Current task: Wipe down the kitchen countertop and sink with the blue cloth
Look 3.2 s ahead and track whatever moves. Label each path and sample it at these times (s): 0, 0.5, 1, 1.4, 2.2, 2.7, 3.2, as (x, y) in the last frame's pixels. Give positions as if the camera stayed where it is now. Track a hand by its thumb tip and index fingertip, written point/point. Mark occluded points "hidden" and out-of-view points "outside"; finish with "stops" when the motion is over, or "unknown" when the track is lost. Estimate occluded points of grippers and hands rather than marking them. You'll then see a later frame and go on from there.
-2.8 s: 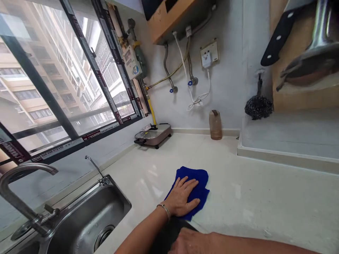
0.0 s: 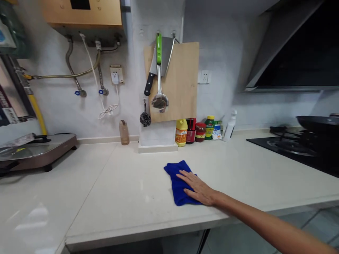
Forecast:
blue cloth: (183, 183) (226, 160) (163, 178) (86, 200) outside hidden hidden
right hand: (183, 192)/(176, 177) (218, 160)/(223, 156) (158, 185)/(156, 171) (81, 213)/(76, 198) outside unknown

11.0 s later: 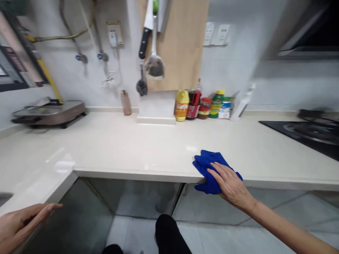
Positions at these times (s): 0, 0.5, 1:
blue cloth: (214, 171) (128, 172) (82, 174)
right hand: (218, 183)/(206, 170) (126, 180)/(119, 172) (83, 184)/(71, 173)

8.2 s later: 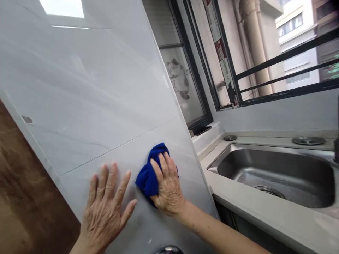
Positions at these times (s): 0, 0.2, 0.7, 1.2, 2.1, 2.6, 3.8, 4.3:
blue cloth: (155, 173) (149, 170) (156, 191) (120, 125) (197, 156) (209, 228) hidden hidden
left hand: (138, 198)/(133, 175) (171, 207)/(174, 182) (170, 203)/(175, 183) (129, 133)/(127, 112) (208, 164)/(211, 153) (215, 243)/(222, 235) unknown
right hand: (149, 187)/(152, 160) (146, 186)/(144, 163) (226, 200)/(210, 185) (277, 235)/(257, 209) (284, 233)/(265, 210) (284, 232)/(269, 212) (285, 224)/(281, 216) (298, 231)/(291, 215)

